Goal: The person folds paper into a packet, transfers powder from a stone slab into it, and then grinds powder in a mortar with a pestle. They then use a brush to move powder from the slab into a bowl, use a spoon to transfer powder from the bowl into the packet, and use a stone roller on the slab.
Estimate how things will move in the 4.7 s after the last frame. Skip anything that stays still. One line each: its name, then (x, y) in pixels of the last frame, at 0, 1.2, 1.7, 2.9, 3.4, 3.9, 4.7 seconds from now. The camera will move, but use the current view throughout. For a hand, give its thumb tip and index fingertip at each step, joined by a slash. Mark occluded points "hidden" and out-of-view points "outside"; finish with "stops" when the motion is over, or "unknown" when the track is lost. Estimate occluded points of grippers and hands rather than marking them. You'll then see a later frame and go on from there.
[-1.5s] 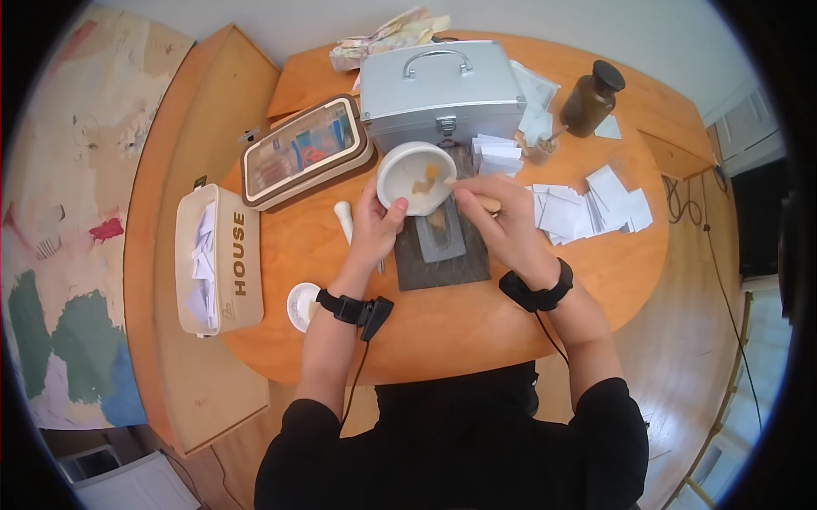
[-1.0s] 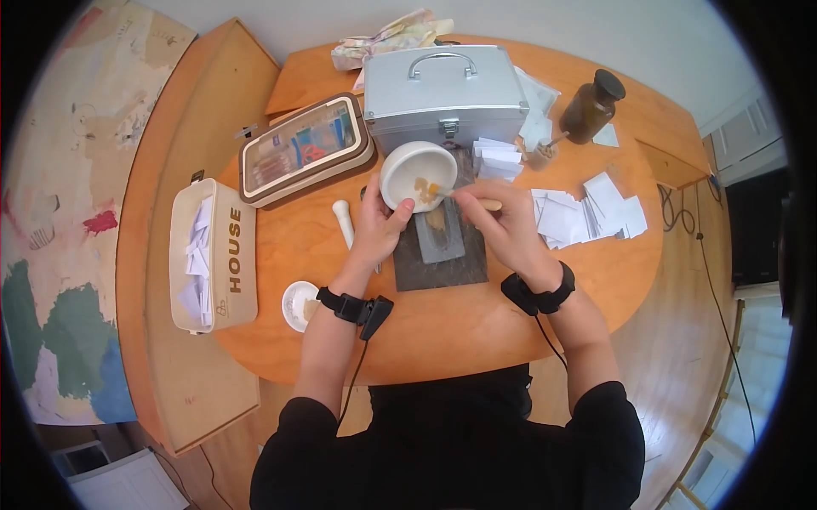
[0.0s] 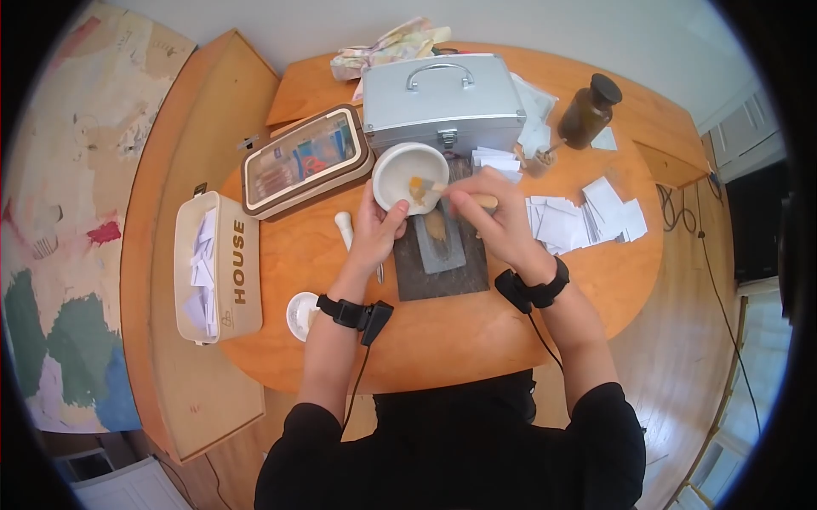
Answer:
right hand: (453, 201)/(448, 190) (460, 189)/(457, 186) (462, 188)/(457, 190) (448, 198)/(446, 196) (455, 209)/(451, 205) (457, 197)/(452, 198) (467, 198)/(464, 199)

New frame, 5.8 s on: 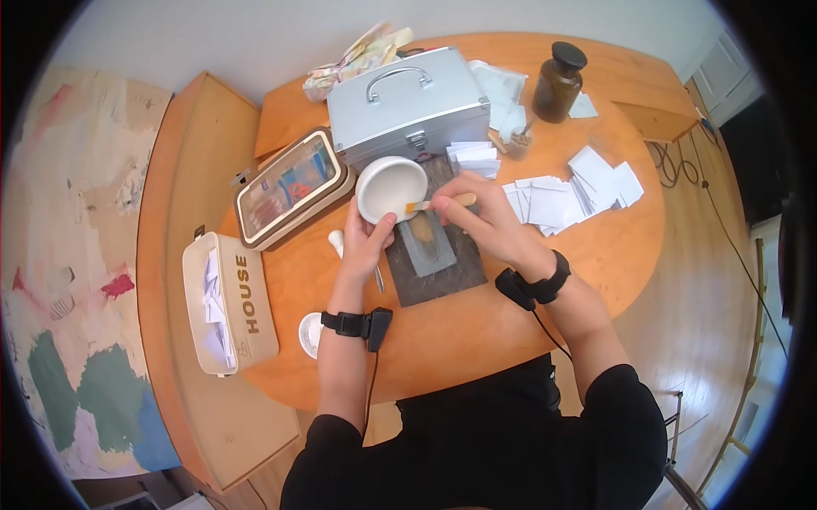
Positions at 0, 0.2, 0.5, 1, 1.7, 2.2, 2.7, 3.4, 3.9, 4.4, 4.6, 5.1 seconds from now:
white ceramic mortar: (392, 190) (393, 189) (379, 186) (290, 264) (308, 263) stops
small wooden-handled brush: (440, 203) (445, 206) (457, 213) (449, 294) (343, 330) (263, 321) (279, 286) stops
stone roller wheel with wooden axle: hidden hidden hidden (485, 211) (485, 211) (485, 211) (485, 211) (485, 211) (482, 211) (479, 215) (494, 206) (423, 243)
left hand: (391, 212)/(378, 189) (390, 208)/(379, 186) (372, 208)/(374, 200) (286, 285)/(282, 272) (304, 279)/(303, 266) (279, 313)/(294, 319) (291, 282)/(289, 282) (302, 331)/(302, 330) (282, 296)/(273, 298) (283, 293)/(275, 300) (281, 296)/(275, 300) (410, 251)/(406, 249)
right hand: (439, 205)/(436, 205) (440, 204)/(440, 206) (467, 216)/(460, 216) (479, 303)/(460, 290) (376, 356)/(367, 342) (293, 346)/(293, 340) (366, 374)/(363, 370) (514, 208)/(497, 182) (497, 212)/(482, 197) (497, 216)/(494, 210) (512, 215)/(511, 211) (446, 238)/(442, 232)

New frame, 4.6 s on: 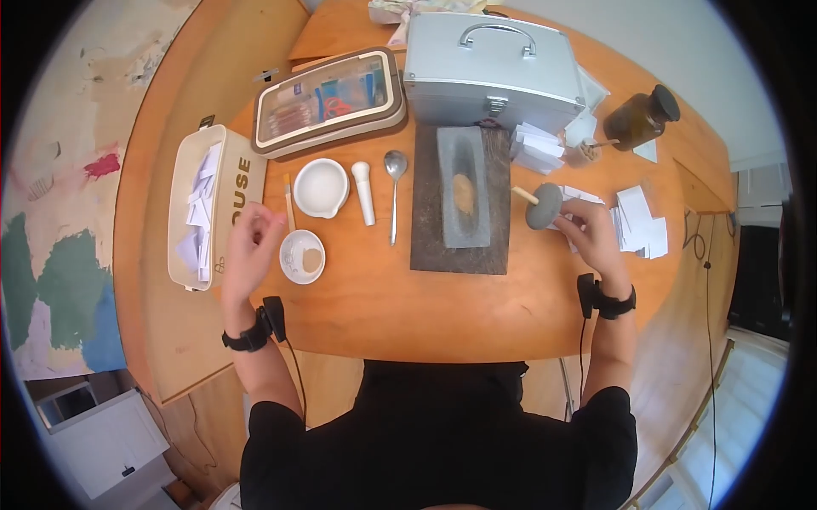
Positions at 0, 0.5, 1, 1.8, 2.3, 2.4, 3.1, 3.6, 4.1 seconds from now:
stone roller wheel with wooden axle: (544, 205) (471, 218) (464, 162) (464, 195) (465, 181) (463, 153) (462, 191) (464, 188) (466, 172)
left hand: (283, 220)/(275, 222) (454, 221)/(450, 216) (447, 163)/(441, 164) (446, 192)/(442, 195) (449, 179)/(444, 180) (446, 152)/(441, 153) (444, 188)/(436, 190) (447, 186)/(440, 186) (451, 172)/(443, 174)
right hand: (558, 221)/(558, 217) (501, 224)/(497, 215) (484, 165)/(484, 164) (487, 197)/(484, 193) (488, 186)/(487, 184) (481, 154)/(481, 155) (485, 197)/(486, 194) (488, 185)/(489, 186) (489, 179)/(488, 176)

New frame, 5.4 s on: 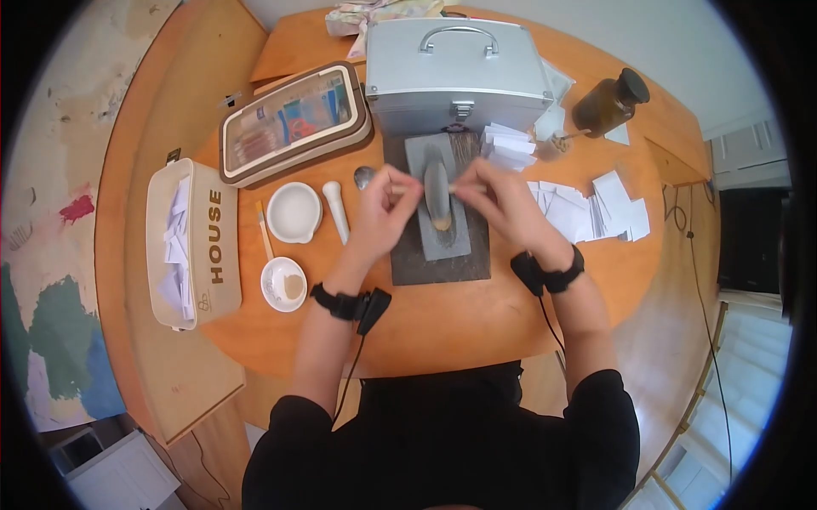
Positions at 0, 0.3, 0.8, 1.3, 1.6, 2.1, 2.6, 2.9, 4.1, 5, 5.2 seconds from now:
stone roller wheel with wooden axle: (437, 190) (438, 212) (441, 215) (442, 219) (433, 165) (432, 167) (433, 173) (442, 219) (433, 166) (440, 200) (436, 182)
left hand: (417, 183)/(410, 185) (420, 211)/(413, 208) (423, 215)/(416, 221) (422, 217)/(413, 222) (416, 159)/(407, 166) (410, 163)/(404, 173) (413, 169)/(406, 178) (418, 211)/(410, 220) (415, 158)/(407, 165) (420, 193)/(412, 199) (419, 183)/(411, 189)
right hand: (461, 189)/(465, 186) (463, 209)/(470, 202) (466, 213)/(469, 210) (465, 218)/(469, 213) (458, 167)/(463, 166) (454, 168)/(458, 167) (456, 170)/(457, 173) (466, 203)/(467, 208) (454, 163)/(456, 166) (464, 191)/(465, 194) (460, 178)/(462, 181)

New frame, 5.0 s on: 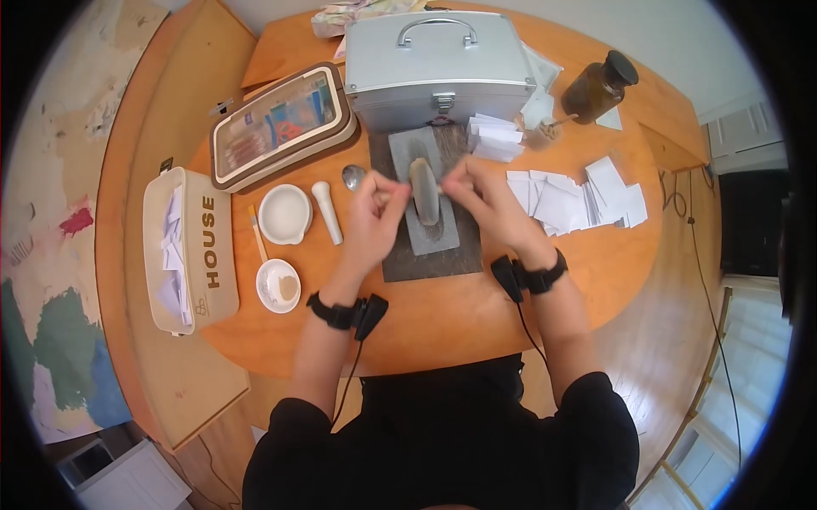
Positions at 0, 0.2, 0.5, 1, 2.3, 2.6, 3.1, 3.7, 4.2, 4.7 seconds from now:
stone roller wheel with wooden axle: (425, 194) (421, 176) (427, 205) (426, 210) (426, 168) (435, 204) (434, 206) (437, 212) (431, 211) (430, 206)
left hand: (405, 188)/(397, 194) (403, 178)/(396, 184) (407, 198)/(402, 203) (403, 201)/(396, 206) (398, 163)/(388, 168) (403, 203)/(394, 206) (406, 203)/(398, 203) (414, 210)/(413, 210) (415, 216)/(412, 213) (405, 202)/(400, 203)
right hand: (449, 183)/(450, 186) (444, 170)/(447, 173) (455, 203)/(458, 203) (451, 204)/(454, 201) (446, 174)/(451, 167) (462, 199)/(462, 196) (464, 203)/(462, 201) (468, 209)/(469, 206) (465, 206)/(468, 206) (452, 205)/(460, 206)

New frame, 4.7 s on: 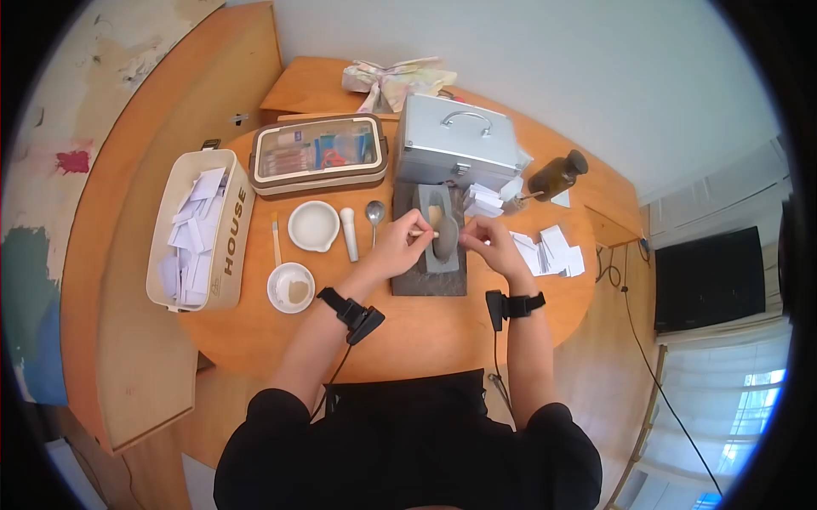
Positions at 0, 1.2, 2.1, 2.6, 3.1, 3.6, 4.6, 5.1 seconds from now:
stone roller wheel with wooden axle: (446, 237) (439, 204) (446, 229) (446, 223) (442, 218) (443, 222) stops
left hand: (429, 232)/(425, 232) (427, 200)/(424, 201) (431, 229)/(424, 225) (433, 224)/(428, 220) (427, 222)/(422, 222) (432, 222)/(428, 219) (431, 229)/(427, 225) (439, 228)/(432, 223)
right hand: (461, 238)/(465, 240) (459, 206)/(462, 207) (462, 227)/(464, 223) (460, 223)/(464, 221) (459, 219)/(464, 217) (458, 225)/(464, 219) (458, 232)/(464, 224) (459, 233)/(468, 230)

